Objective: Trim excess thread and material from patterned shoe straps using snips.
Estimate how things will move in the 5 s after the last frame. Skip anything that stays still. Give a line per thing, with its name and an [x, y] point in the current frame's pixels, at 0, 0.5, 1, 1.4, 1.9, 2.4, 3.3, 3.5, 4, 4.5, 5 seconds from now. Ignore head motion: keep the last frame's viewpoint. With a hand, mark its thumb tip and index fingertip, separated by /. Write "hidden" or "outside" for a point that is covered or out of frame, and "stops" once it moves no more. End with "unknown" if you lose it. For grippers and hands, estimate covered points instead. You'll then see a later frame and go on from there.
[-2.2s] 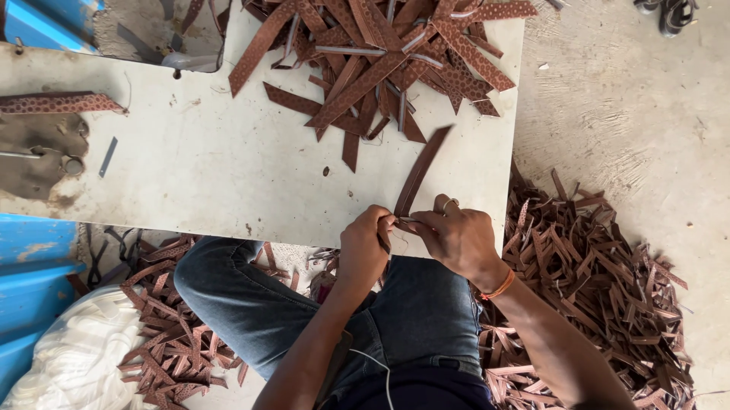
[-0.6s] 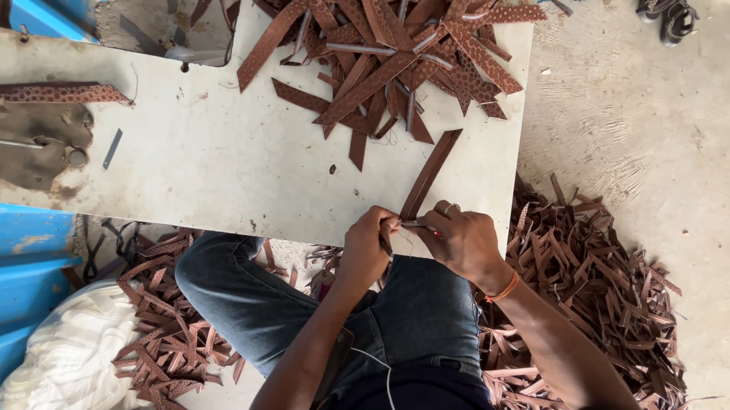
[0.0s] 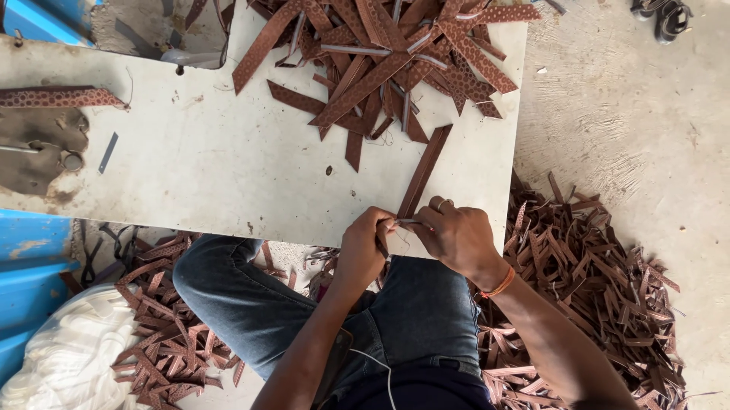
red-handled thread snips: [415, 222] [472, 229] [283, 346] [426, 81] [417, 289] [518, 218] [455, 218] [457, 216] [451, 223] [433, 224] [433, 225]
brown patterned V-shaped shoe strap: [414, 194] [457, 199] [162, 389] hidden hidden hidden hidden hidden hidden hidden hidden
brown patterned V-shaped shoe strap: [381, 72] [381, 72] [381, 72] [381, 79] [383, 218] [397, 215] [418, 201] stops
left hand: [389, 220]/[391, 221] [255, 233]/[265, 229] [333, 271]/[326, 257] [358, 266]/[360, 258] [376, 211]/[399, 215] [367, 223]/[385, 187] [402, 238]/[412, 213] [408, 237]/[408, 219] [414, 222]/[414, 217] [409, 217]/[410, 215] [407, 221]/[407, 221]
right hand: [412, 224]/[421, 219] [452, 232]/[448, 231] [265, 357]/[233, 331] [422, 85]/[433, 63] [411, 262]/[392, 251] [509, 203]/[509, 200] [457, 225]/[457, 205] [444, 218]/[449, 218] [436, 229]/[445, 202] [434, 228]/[437, 217] [434, 228]/[431, 221]

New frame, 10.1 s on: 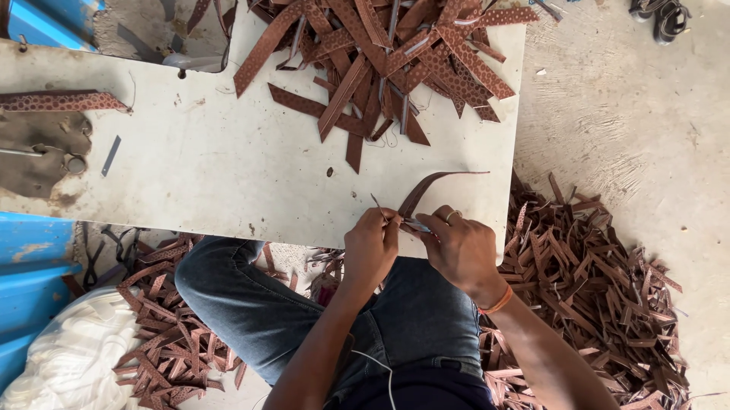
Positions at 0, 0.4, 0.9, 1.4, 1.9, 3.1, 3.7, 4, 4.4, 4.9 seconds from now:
red-handled thread snips: [419, 227] [418, 225] [419, 225] [418, 221] [416, 223] [407, 221] [406, 220] [414, 230] [456, 225] [377, 159]
brown patterned V-shaped shoe strap: [407, 207] [406, 207] [405, 206] [406, 204] [405, 202] [399, 202] [397, 202] [406, 207] [443, 197] [6, 400]
left hand: [397, 219]/[394, 220] [390, 214]/[388, 217] [391, 216]/[389, 219] [392, 215]/[387, 218] [392, 223]/[389, 221] [381, 218]/[382, 220] [380, 219]/[381, 223] [385, 225]/[387, 227] [353, 228]/[353, 232] [346, 283]/[339, 283]
right hand: [417, 233]/[423, 222] [418, 229]/[422, 224] [419, 226]/[422, 223] [420, 228]/[420, 215] [415, 228]/[421, 220] [410, 224]/[414, 217] [410, 221]/[412, 217] [420, 229]/[414, 227] [438, 218]/[438, 208] [374, 168]/[374, 172]

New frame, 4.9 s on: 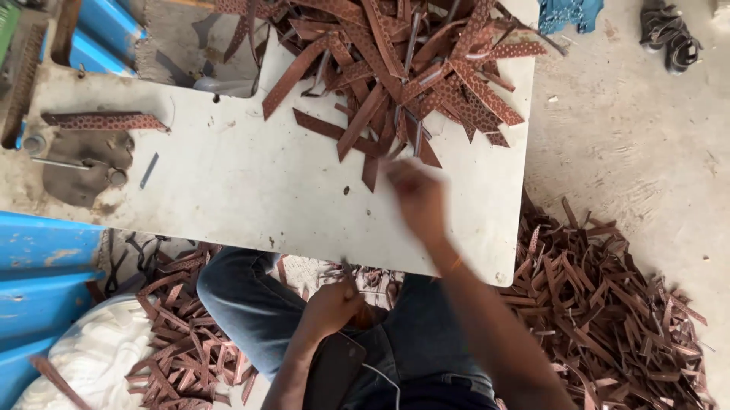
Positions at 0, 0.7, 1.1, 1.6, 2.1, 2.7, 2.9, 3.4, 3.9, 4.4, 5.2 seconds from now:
red-handled thread snips: [395, 171] [467, 146] [440, 224] [550, 219] [447, 218] [466, 222] [467, 220] [442, 231] [428, 230] stops
brown patterned V-shaped shoe strap: hidden [433, 136] [409, 215] [390, 213] [401, 215] [404, 213] [402, 211] [412, 206] stops
left hand: [362, 292]/[355, 292] [360, 264]/[364, 259] [397, 229]/[401, 224] [381, 237]/[391, 217] [398, 232]/[396, 219] [398, 237]/[401, 215] [416, 234]/[399, 218] [405, 223]/[407, 216] [410, 222]/[408, 221] stops
right hand: [391, 179]/[391, 184] [443, 148]/[450, 145] [415, 233]/[419, 223] [524, 211]/[517, 211] [451, 225]/[450, 209] [452, 222]/[466, 208] [456, 219]/[460, 212] [429, 234]/[436, 228] [434, 233]/[429, 223] stops

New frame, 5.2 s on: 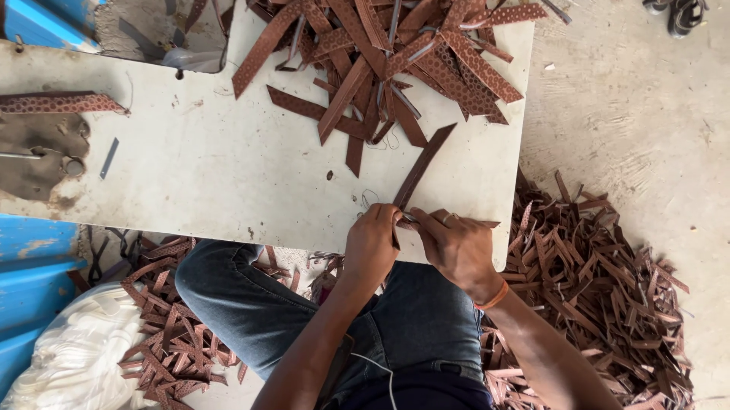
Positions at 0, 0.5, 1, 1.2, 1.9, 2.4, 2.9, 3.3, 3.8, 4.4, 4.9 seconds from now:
red-handled thread snips: [413, 219] [415, 219] [413, 221] [414, 220] [411, 218] [410, 221] [422, 223] [416, 223] [415, 219] [409, 219] [432, 227]
left hand: [398, 215]/[395, 214] [396, 212]/[393, 212] [391, 212]/[390, 214] [392, 213]/[391, 215] [384, 210]/[388, 214] [385, 214]/[390, 215] [384, 218]/[380, 217] [387, 220]/[383, 217] [381, 217]/[378, 217] [369, 211]/[374, 215] [368, 214]/[372, 217]
right hand: [420, 224]/[416, 212] [423, 225]/[421, 214] [423, 224]/[417, 217] [422, 224]/[416, 214] [419, 221]/[415, 214] [416, 225]/[411, 214] [422, 225]/[418, 216] [415, 227]/[411, 217] [413, 218]/[409, 210] [410, 220]/[407, 213] [413, 225]/[429, 199]

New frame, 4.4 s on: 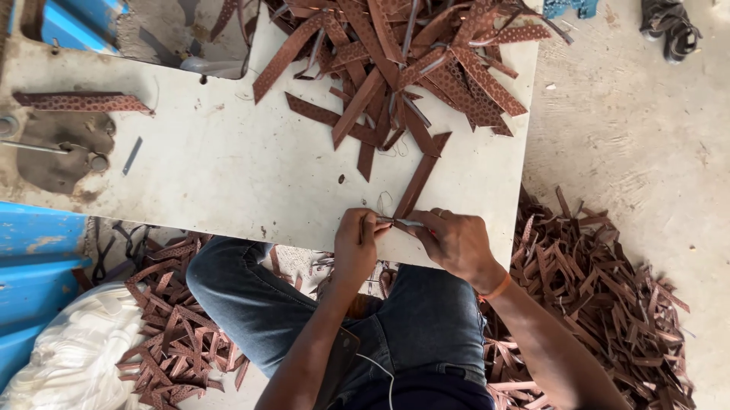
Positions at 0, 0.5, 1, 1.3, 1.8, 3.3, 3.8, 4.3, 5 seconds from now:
red-handled thread snips: [412, 224] [434, 232] [403, 278] [396, 277] [395, 238] [390, 272] [401, 266] [440, 228] [467, 231]
brown patterned V-shaped shoe strap: [407, 203] [404, 207] [385, 245] [377, 246] [372, 210] [361, 243] [373, 225] hidden hidden
left hand: [373, 216]/[377, 220] [371, 219]/[376, 222] [354, 249]/[355, 244] [354, 258]/[361, 258] [348, 227]/[348, 225] [320, 266]/[329, 266] [310, 280]/[318, 278] [375, 266]/[373, 272] [392, 102]/[386, 84]
right hand: [413, 226]/[410, 219] [416, 229]/[432, 205] [389, 274]/[383, 266] [395, 279]/[385, 267] [386, 244]/[388, 223] [396, 268]/[383, 264] [397, 269]/[382, 258] [422, 221]/[414, 206] [451, 219]/[438, 215]

